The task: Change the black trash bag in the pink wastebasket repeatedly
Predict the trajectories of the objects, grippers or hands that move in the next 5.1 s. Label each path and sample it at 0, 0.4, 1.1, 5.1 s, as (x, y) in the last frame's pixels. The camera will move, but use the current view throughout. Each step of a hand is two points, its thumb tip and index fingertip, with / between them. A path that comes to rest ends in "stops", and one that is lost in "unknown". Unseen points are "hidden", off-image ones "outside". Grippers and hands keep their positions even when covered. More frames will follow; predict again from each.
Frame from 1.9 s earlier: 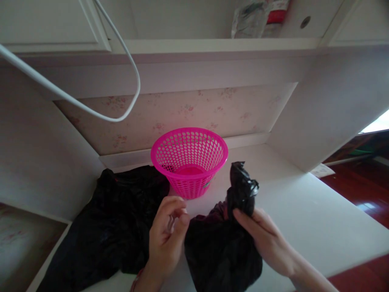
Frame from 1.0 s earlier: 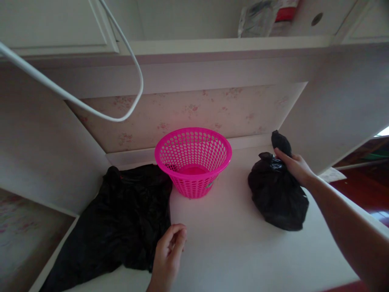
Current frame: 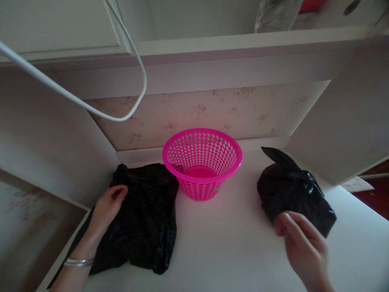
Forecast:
empty black trash bag: (137, 221) (137, 219) (136, 219) (177, 234)
left hand: (126, 188)/(127, 187) (123, 179)/(122, 169) (123, 174)/(127, 171) unknown

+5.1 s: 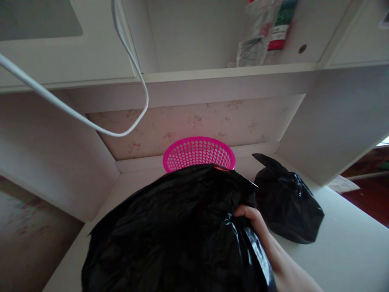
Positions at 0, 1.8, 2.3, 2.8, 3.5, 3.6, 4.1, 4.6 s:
empty black trash bag: (179, 235) (161, 175) (173, 172) (175, 179) (195, 164) (196, 163) (197, 171) (197, 174)
right hand: (235, 254)/(232, 214) (181, 127)/(175, 128) unknown

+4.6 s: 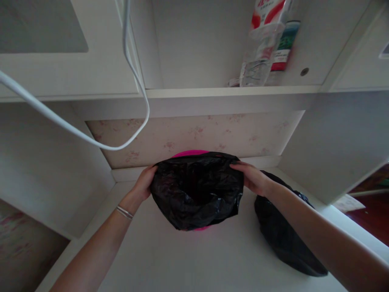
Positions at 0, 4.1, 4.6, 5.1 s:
empty black trash bag: (198, 191) (198, 239) (193, 233) (191, 226)
pink plastic wastebasket: (196, 191) (197, 244) (192, 238) (191, 234)
left hand: (164, 168)/(167, 165) outside/(174, 271) outside/(158, 265) outside/(193, 291)
right hand: (228, 166)/(225, 165) (238, 234)/(218, 220) outside/(237, 285) unknown

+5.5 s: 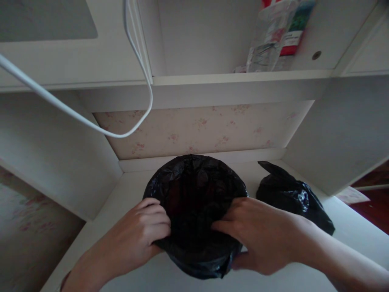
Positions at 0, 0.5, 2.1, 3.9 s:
empty black trash bag: (196, 213) (195, 206) (200, 221) (206, 218)
pink plastic wastebasket: (196, 217) (196, 217) (201, 225) (206, 222)
left hand: (165, 230)/(166, 241) (211, 268)/(192, 259) (156, 208)/(159, 221) (184, 250)/(183, 253)

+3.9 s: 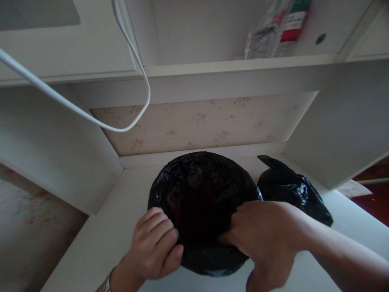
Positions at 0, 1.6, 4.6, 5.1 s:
pink plastic wastebasket: (202, 215) (197, 217) (196, 200) (198, 204)
left hand: (178, 241)/(178, 244) (188, 258)/(188, 251) unknown
right hand: outside/(229, 253) (242, 264)/(224, 231) (249, 224)/(247, 236) (266, 250)/(241, 207)

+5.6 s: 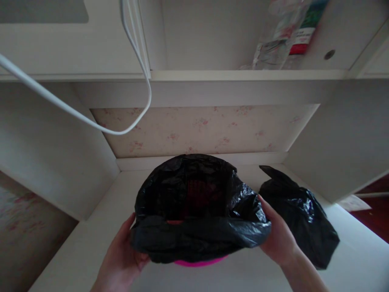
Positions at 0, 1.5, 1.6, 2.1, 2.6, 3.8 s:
empty black trash bag: (198, 213) (192, 184) (194, 187) (193, 187) (194, 187) (199, 188)
left hand: (146, 229)/(142, 217) (146, 178)/(149, 176) (142, 169)/(149, 173) (154, 170)/(149, 158) (158, 160)/(156, 153) (137, 154)/(129, 145)
right hand: (254, 197)/(244, 200) (226, 156)/(222, 141) (223, 150)/(220, 144) (227, 146)/(215, 143) (218, 148)/(210, 146) (227, 225)/(219, 222)

